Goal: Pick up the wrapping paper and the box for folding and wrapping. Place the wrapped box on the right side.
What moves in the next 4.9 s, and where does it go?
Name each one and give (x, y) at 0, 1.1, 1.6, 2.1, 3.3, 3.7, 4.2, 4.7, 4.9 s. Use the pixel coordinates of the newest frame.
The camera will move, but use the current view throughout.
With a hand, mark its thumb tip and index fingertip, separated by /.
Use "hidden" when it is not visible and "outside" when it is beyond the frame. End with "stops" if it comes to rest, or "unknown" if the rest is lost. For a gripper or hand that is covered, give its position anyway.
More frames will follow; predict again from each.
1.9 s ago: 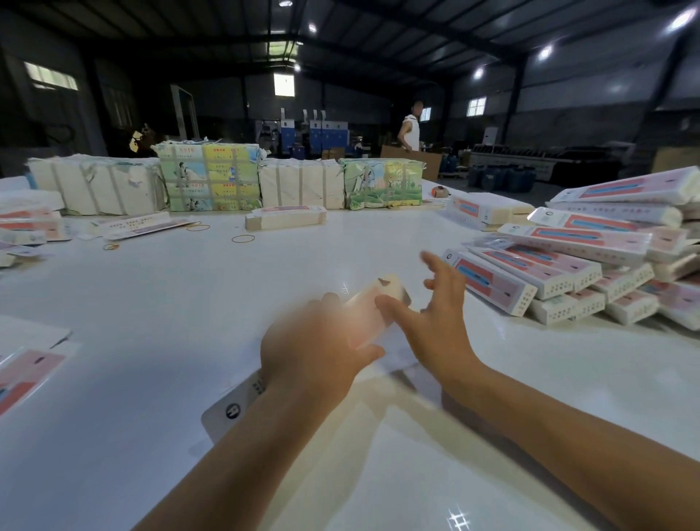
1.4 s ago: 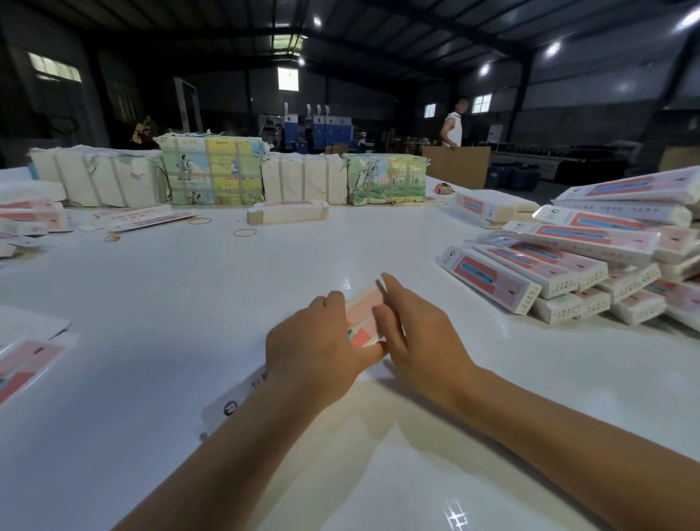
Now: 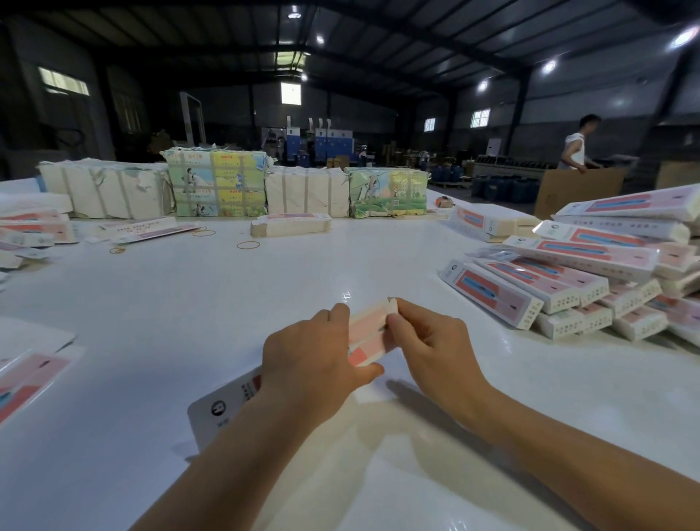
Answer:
pink and white toothbrush box: (306, 365) (291, 362) (516, 162) (597, 212) hidden hidden (612, 230) stops
pink and white toothbrush box: (22, 370) (22, 370) hidden hidden outside outside (325, 355) (314, 348) (332, 342)
left hand: (384, 353)/(341, 326) (375, 362)/(336, 315) (416, 372)/(409, 330) (402, 358)/(392, 356) (20, 399)/outside outside (318, 311)/(331, 319) (370, 361)/(341, 303) (378, 376)/(350, 291)
right hand: (398, 312)/(379, 331) (364, 364)/(353, 285) (527, 198)/(547, 182) (597, 223)/(596, 191) (375, 360)/(366, 365) (369, 352)/(363, 364) (386, 348)/(377, 357) (382, 323)/(373, 324) (397, 310)/(379, 305)

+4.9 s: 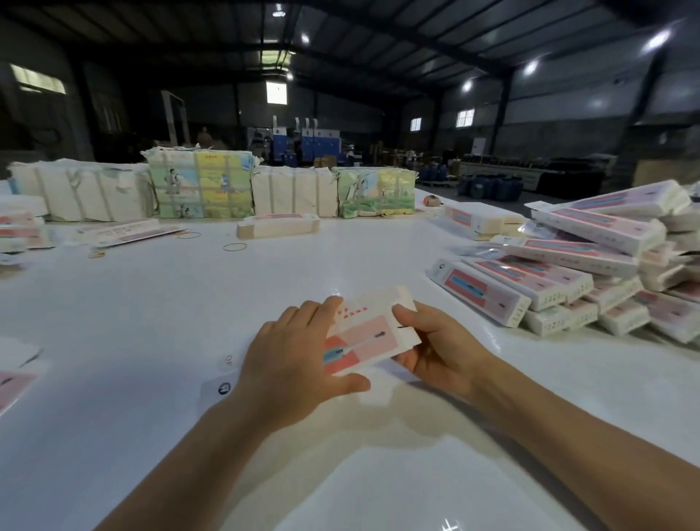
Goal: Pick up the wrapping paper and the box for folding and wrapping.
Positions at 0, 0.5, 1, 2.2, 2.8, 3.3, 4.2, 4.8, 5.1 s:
pink and white toothbrush box: (323, 348) (285, 352) (284, 358) (297, 340) (305, 336) (294, 363) (312, 368) (313, 359) (298, 373)
left hand: (371, 379)/(340, 292) (359, 353)/(320, 276) (348, 365)/(321, 287) (349, 353)/(316, 322) (354, 351)/(314, 316) (366, 372)/(331, 331) (382, 353)/(338, 327) (386, 345)/(338, 324) (374, 355)/(331, 330)
right hand: (388, 311)/(370, 307) (369, 318)/(359, 312) (376, 321)/(364, 325) (377, 314)/(389, 304) (383, 313)/(377, 298) (370, 327)/(372, 294) (392, 309)/(386, 318) (374, 306)/(363, 303) (368, 309)/(355, 315)

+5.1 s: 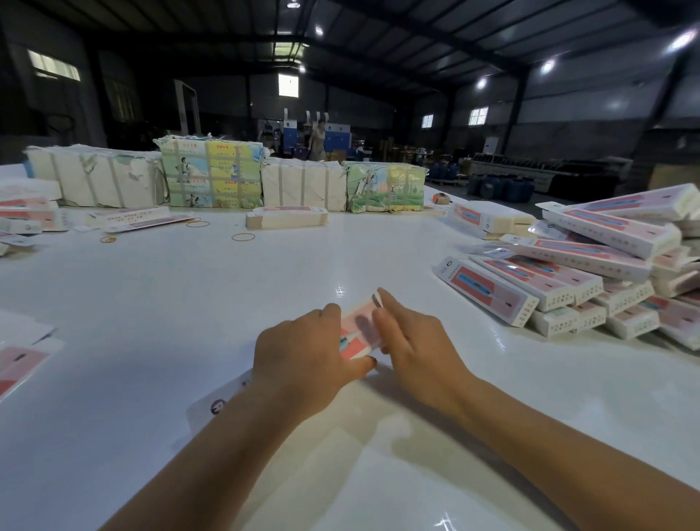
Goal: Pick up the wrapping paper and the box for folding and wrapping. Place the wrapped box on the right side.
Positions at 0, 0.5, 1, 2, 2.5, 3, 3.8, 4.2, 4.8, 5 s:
pink and white toothbrush box: (306, 359) (301, 341) (302, 346) (303, 354) (518, 184) (564, 224) hidden hidden hidden (543, 239)
pink and white toothbrush box: (19, 356) (19, 356) (19, 356) (19, 356) (19, 356) (19, 356) (19, 356) outside outside (142, 331)
left hand: (380, 347)/(338, 322) (359, 351)/(340, 296) (371, 341)/(345, 285) (355, 383)/(338, 320) unknown
right hand: (375, 302)/(361, 307) (384, 297)/(362, 295) (391, 307)/(368, 319) (351, 369)/(340, 307) (526, 214)/(541, 198) (526, 223)/(522, 204) (364, 356)/(354, 362) (365, 359)/(355, 363) (361, 351)/(353, 362) (359, 346)/(351, 354)

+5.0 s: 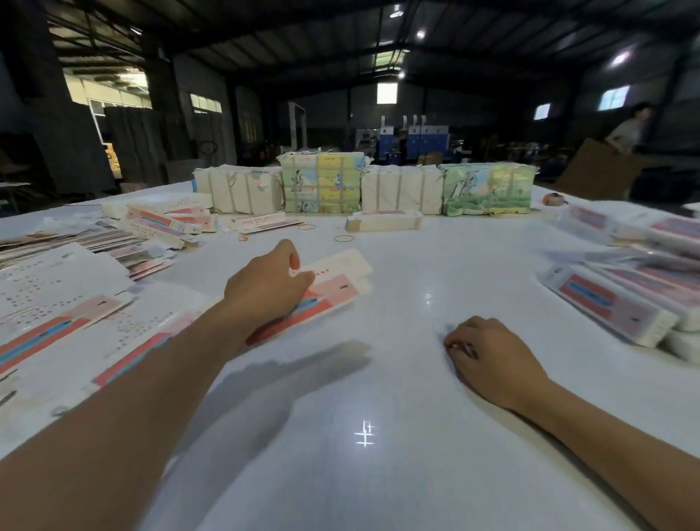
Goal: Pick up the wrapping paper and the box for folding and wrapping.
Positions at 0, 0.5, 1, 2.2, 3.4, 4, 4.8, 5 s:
pink and white toothbrush box: (290, 301) (411, 318) (387, 335) (403, 313) (412, 326) (409, 328) (393, 337) (394, 334)
left hand: (313, 267)/(299, 264) (442, 347)/(411, 286) (447, 343)/(408, 284) (432, 347)/(396, 320) (442, 356)/(406, 319) (445, 351)/(408, 321) (456, 336)/(423, 304) (460, 337)/(430, 292)
right hand: (451, 343)/(443, 350) (481, 329)/(465, 327) (461, 317)/(453, 297) (470, 311)/(479, 311) (477, 311)/(475, 301) (473, 307)/(496, 288) (470, 303)/(451, 316) (468, 315)/(452, 310)

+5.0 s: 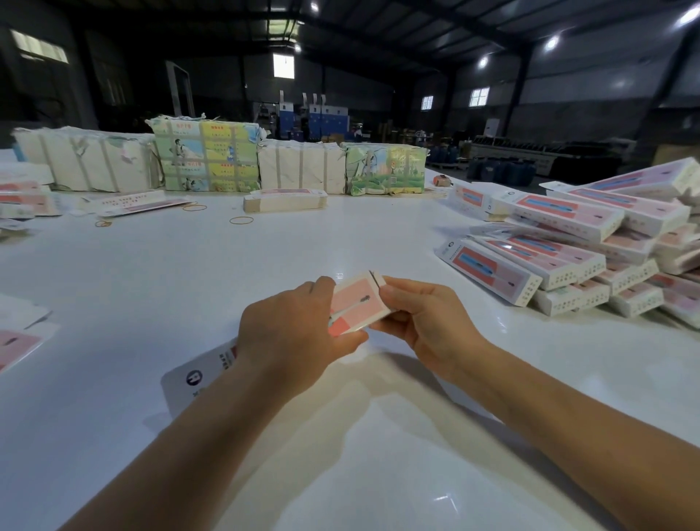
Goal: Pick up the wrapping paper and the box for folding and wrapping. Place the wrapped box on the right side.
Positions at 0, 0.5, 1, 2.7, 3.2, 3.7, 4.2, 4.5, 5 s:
pink and white toothbrush box: (293, 332) (294, 337) (289, 339) (663, 162) (632, 183) stops
pink and white toothbrush box: (16, 334) (16, 334) (16, 334) (16, 334) (16, 334) outside outside (275, 312) (298, 314)
left hand: (369, 320)/(336, 275) (375, 338)/(345, 289) (376, 334)/(335, 295) unknown
right hand: (376, 295)/(360, 292) (389, 304)/(369, 290) (382, 305)/(376, 317) (612, 155)/(615, 134) (372, 325)/(361, 329) (364, 333)/(358, 347) (369, 334)/(357, 342) (373, 323)/(364, 329) (405, 285)/(382, 272)

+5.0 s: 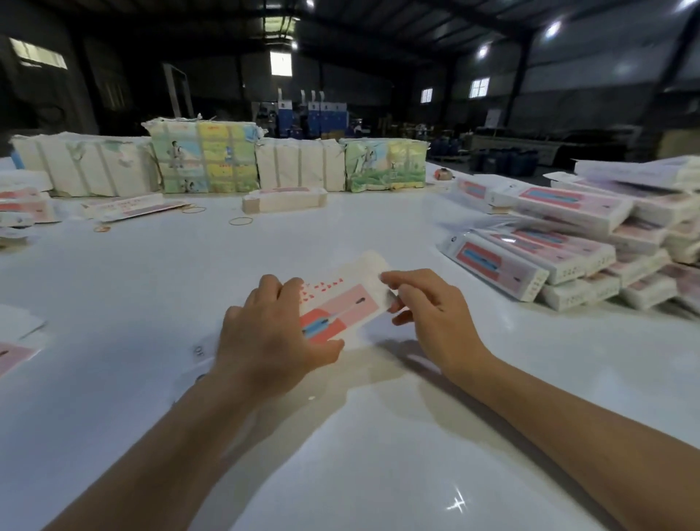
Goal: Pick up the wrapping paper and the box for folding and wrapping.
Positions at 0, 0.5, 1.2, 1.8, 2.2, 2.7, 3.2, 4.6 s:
pink and white toothbrush box: (295, 320) (285, 326) (302, 341) (304, 318) (307, 308) (317, 333) (324, 336) (299, 338)
left hand: (343, 338)/(306, 279) (347, 326)/(306, 259) (344, 355)/(320, 324) (342, 348)/(303, 312) (356, 333)/(311, 305) (359, 356)/(323, 312) (367, 348)/(327, 316) (352, 356)/(319, 312)
right hand: (407, 284)/(383, 271) (369, 308)/(361, 288) (367, 333)/(374, 350) (378, 297)/(385, 301) (398, 274)/(385, 260) (388, 295)/(386, 270) (396, 286)/(401, 293) (409, 286)/(368, 293)

